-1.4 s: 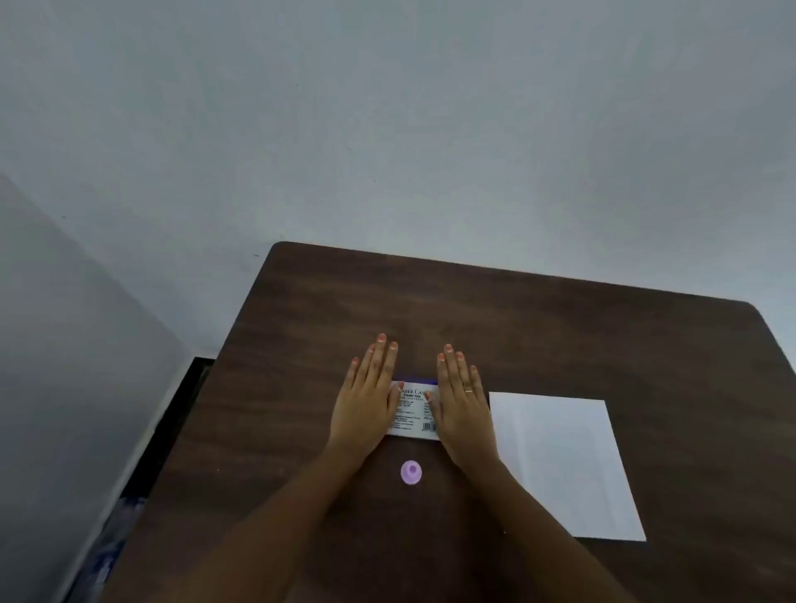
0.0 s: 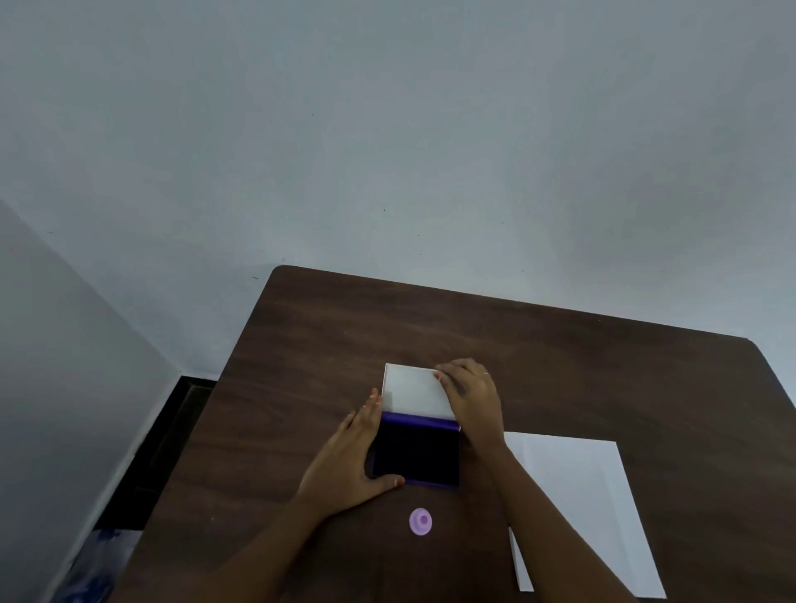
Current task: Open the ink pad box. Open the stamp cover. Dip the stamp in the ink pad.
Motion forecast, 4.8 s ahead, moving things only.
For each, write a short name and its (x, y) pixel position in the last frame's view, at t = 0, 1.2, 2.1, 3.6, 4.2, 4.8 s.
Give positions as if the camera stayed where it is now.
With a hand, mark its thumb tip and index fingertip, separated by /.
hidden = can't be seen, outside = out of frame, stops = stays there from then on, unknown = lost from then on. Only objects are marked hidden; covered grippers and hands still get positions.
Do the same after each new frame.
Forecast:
small pink stamp: (422, 520) (422, 520) (439, 503) (445, 453) (397, 437) (396, 437)
round stamp cover with yellow smiley: hidden hidden (423, 503) (417, 550) stops
left hand: (406, 477)/(376, 391) (371, 461)/(379, 432) (422, 512)/(426, 493) (397, 486)/(379, 419) (405, 478)/(381, 412) (403, 480)/(381, 415)
right hand: (439, 380)/(439, 370) (423, 480)/(421, 464) (431, 502)/(427, 502) (451, 448)/(450, 440) (394, 431)/(398, 424) (392, 436)/(399, 419)

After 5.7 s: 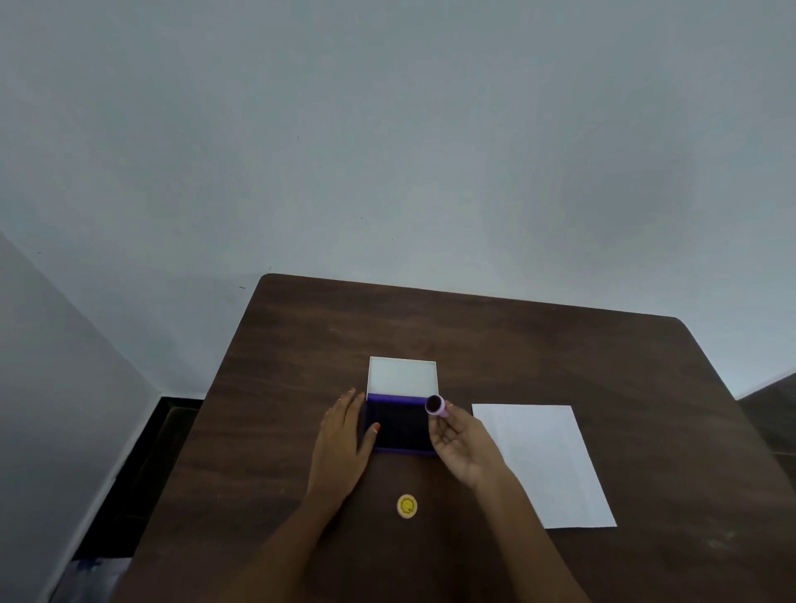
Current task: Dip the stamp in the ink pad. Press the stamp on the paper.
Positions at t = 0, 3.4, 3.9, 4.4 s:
small pink stamp: (437, 405) hidden (485, 412) (488, 411)

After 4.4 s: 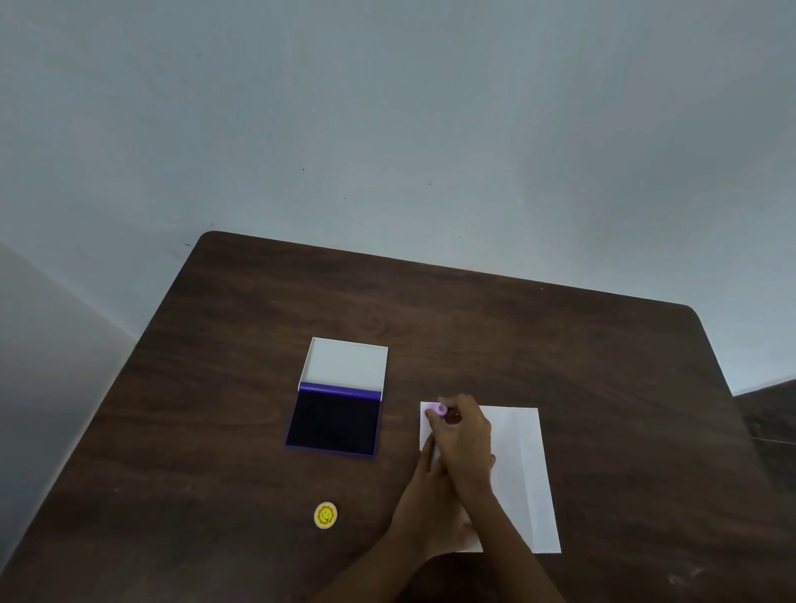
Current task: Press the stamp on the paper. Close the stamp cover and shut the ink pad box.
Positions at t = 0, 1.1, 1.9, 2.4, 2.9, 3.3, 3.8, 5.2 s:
small pink stamp: (438, 410) (511, 410) (398, 476) (380, 489) (361, 487) (360, 488) (358, 482) (331, 493)
round stamp cover with yellow smiley: (326, 515) (326, 515) (328, 513) (331, 495) (338, 501) (339, 501) (336, 496) hidden
left hand: (427, 455)/(403, 415) (500, 542)/(488, 475) (338, 533)/(340, 479) (326, 498)/(335, 488) (326, 501)/(337, 497) (336, 512)/(349, 491) (338, 511)/(346, 486) (316, 362)/(308, 343)
right hand: (433, 405)/(439, 407) (519, 414)/(506, 417) (402, 486)/(398, 478) (381, 500)/(379, 491) (363, 496)/(361, 489) (342, 491)/(353, 483) (341, 484)/(356, 477) (361, 368)/(385, 349)

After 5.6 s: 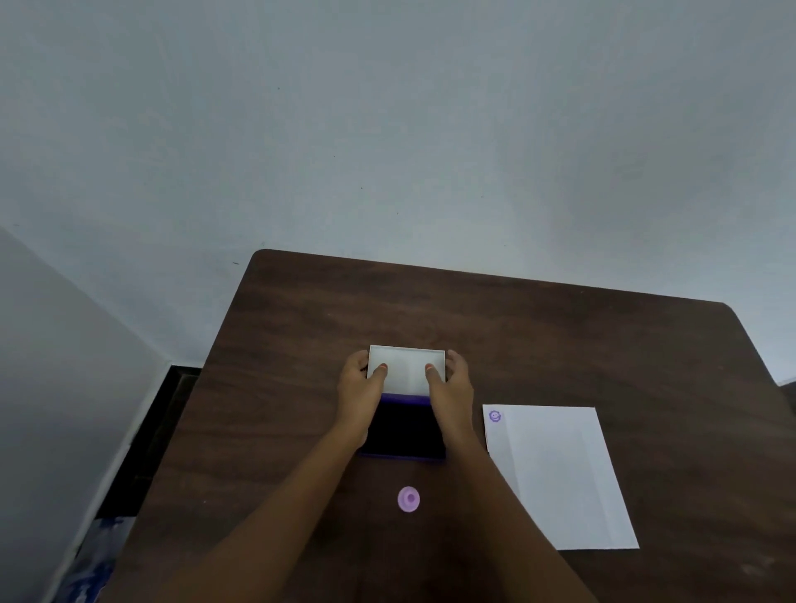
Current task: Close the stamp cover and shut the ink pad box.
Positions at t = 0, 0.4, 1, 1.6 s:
purple ink pad box with white lid: (405, 400) (405, 416) (402, 429) (406, 433)
left hand: (381, 362)/(369, 348) (361, 378)/(359, 366) (360, 458)/(364, 438) (378, 422)/(374, 391)
right hand: (429, 364)/(448, 348) (445, 385)/(444, 368) (438, 458)/(436, 436) (444, 439)/(448, 417)

